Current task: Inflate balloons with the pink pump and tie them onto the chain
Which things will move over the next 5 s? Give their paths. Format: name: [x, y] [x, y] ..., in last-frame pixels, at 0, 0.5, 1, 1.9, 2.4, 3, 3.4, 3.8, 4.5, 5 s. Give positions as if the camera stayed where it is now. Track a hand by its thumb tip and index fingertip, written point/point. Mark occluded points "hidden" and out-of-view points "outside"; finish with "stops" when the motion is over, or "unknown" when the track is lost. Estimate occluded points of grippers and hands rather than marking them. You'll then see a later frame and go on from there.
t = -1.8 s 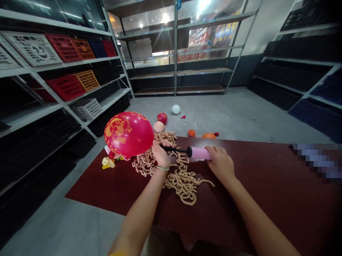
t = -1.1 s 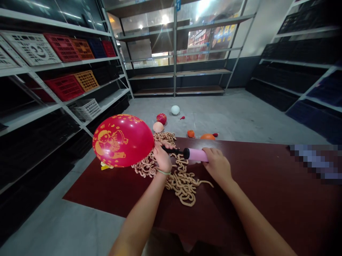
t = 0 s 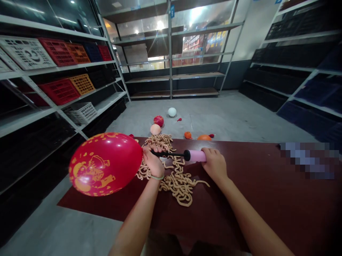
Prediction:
red balloon with gold print: [106, 164] [116, 134] [106, 149] [80, 113] [173, 121] [159, 121] [170, 123] [180, 124] [200, 131] [201, 123]
pink hand pump: [193, 156] [191, 155] [181, 160] [177, 160] [175, 161] [178, 157] stops
left hand: [146, 146]/[151, 151] [156, 144]/[159, 149] [154, 144]/[159, 151] [141, 134]/[144, 141] [168, 145]/[170, 155] [168, 148]/[169, 157] [170, 149]/[172, 156] [179, 156]/[177, 163] [177, 153]/[176, 162] [176, 150]/[177, 152]
right hand: [205, 158]/[201, 152] [204, 159]/[199, 150] [191, 165]/[187, 155] [188, 165]/[184, 156] [186, 167]/[182, 154] [201, 154]/[207, 140] [195, 151]/[191, 139] [179, 151]/[158, 150] [182, 150]/[174, 150] [184, 146]/[175, 150]

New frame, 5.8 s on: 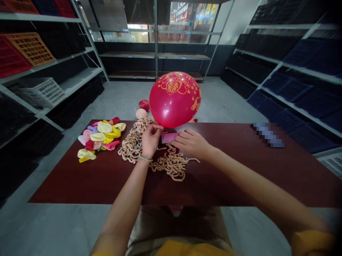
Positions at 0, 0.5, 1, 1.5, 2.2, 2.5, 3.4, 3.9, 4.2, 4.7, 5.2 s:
red balloon with gold print: [175, 100] [175, 108] [184, 110] [184, 111] [176, 109] [175, 110] [171, 109] [163, 103] [179, 110] [165, 109] [168, 111]
short beige cord piece: hidden hidden [182, 147] [183, 123] [154, 116] [156, 122] [161, 124] [161, 124] [160, 127] [166, 124] [165, 125]
left hand: [163, 127]/[162, 128] [163, 127]/[162, 129] [163, 128]/[162, 128] [164, 128]/[164, 129] [164, 130]/[166, 130] [161, 128]/[161, 127] [159, 126]/[159, 128] [160, 126]/[160, 127] [158, 125]/[158, 127] [162, 129]/[166, 123] [164, 128]/[165, 129]
right hand: [178, 144]/[170, 145] [180, 145]/[176, 145] [187, 142]/[180, 140] [191, 112]/[186, 114] [160, 110]/[159, 110] [162, 117]/[163, 120] [167, 131]/[167, 130] [165, 132]/[165, 130] [165, 139]/[161, 133] [169, 125]/[172, 125] [170, 120]/[170, 124]

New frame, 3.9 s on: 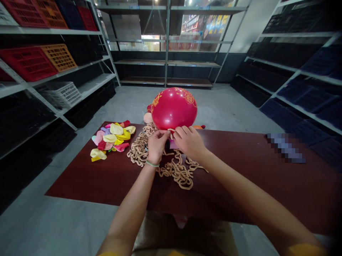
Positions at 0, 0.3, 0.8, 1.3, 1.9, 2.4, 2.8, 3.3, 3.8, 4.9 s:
red balloon with gold print: [174, 110] [190, 117] [176, 115] [180, 117] [182, 117] [186, 118] [185, 118] [184, 117] [185, 117] [192, 118]
short beige cord piece: [171, 130] [170, 133] [177, 130] [176, 131] [179, 135] [173, 135] [171, 134] [172, 134] [173, 133] [173, 138]
left hand: [170, 131]/[170, 133] [168, 131]/[168, 133] [173, 135]/[177, 129] [174, 134]/[176, 135] [182, 138]/[180, 144] [173, 132]/[176, 143] [172, 131]/[176, 141] [172, 131]/[177, 140] [171, 130]/[175, 138] [179, 138]/[177, 139]
right hand: [175, 138]/[175, 136] [175, 145]/[171, 138] [181, 131]/[183, 131] [181, 127]/[181, 131] [172, 127]/[182, 131] [170, 124]/[179, 132] [178, 131]/[179, 137] [178, 128]/[178, 132] [182, 128]/[183, 130] [178, 132]/[181, 133]

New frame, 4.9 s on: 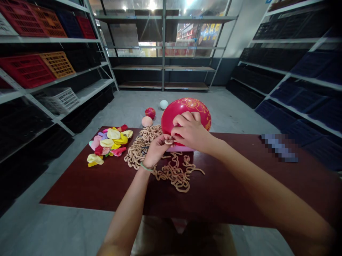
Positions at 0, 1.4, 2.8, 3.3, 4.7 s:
red balloon with gold print: [186, 121] [171, 107] [184, 120] [182, 119] [186, 106]
short beige cord piece: [169, 141] [171, 144] [184, 146] [182, 146] [177, 135]
left hand: [175, 141]/[173, 142] [174, 143]/[174, 142] [182, 144]/[180, 145] [182, 142]/[180, 146] [174, 131]/[173, 133]
right hand: [173, 135]/[177, 136] [179, 141]/[177, 141] [190, 146]/[189, 146] [187, 146]/[185, 146] [192, 144]/[189, 141]

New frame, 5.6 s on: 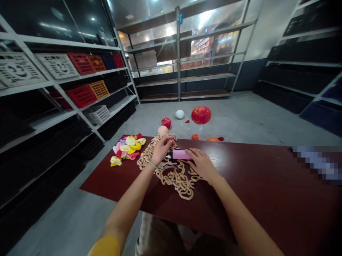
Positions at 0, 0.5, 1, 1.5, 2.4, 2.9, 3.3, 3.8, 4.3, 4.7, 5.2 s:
pink hand pump: [178, 154] [179, 156] [178, 156] [179, 155] [185, 156] [182, 155] [180, 155] [180, 155] [180, 155] [173, 159] [174, 158]
pink balloon with white print: [134, 156] [134, 156] [134, 156] [150, 147] [171, 158] [169, 154] [166, 150] [164, 143] [150, 143] [136, 141] [146, 139]
left hand: [173, 140]/[174, 138] [140, 154]/[142, 152] [136, 154]/[137, 155] [150, 137]/[151, 139] [177, 150]/[179, 149] [172, 150]/[174, 147] [167, 148]/[170, 146] [166, 145]/[168, 141] [148, 141]/[147, 139] [143, 139]/[143, 137] [149, 139]/[148, 137]
right hand: [189, 160]/[186, 151] [189, 162]/[188, 155] [187, 162]/[186, 154] [188, 161]/[186, 153] [188, 162]/[187, 151] [189, 162]/[187, 151] [188, 161]/[187, 151] [188, 161]/[187, 151] [188, 163]/[186, 154] [180, 167]/[173, 155] [181, 166]/[175, 154]

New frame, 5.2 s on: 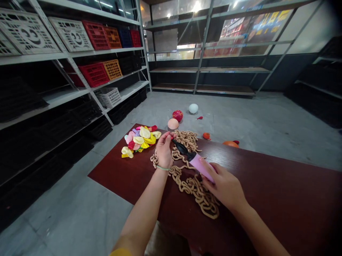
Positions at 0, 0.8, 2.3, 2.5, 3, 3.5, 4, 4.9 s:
pink hand pump: [198, 163] [196, 164] [197, 167] [198, 166] [197, 165] [210, 163] [215, 158] [233, 162]
pink balloon with white print: [170, 137] [166, 139] [159, 130] [138, 130] [155, 129] [130, 137] [152, 129] [163, 131]
left hand: [171, 135]/[169, 133] [172, 135]/[174, 134] [173, 138]/[178, 145] [153, 134]/[159, 140] [170, 138]/[176, 145] [144, 135]/[151, 140] [175, 132]/[180, 138] [185, 139]/[190, 145]
right hand: [206, 175]/[201, 159] [202, 176]/[199, 159] [202, 177]/[203, 162] [206, 176]/[206, 161] [202, 176]/[204, 160] [217, 168]/[222, 160] [225, 164]/[226, 154] [243, 167]/[245, 158]

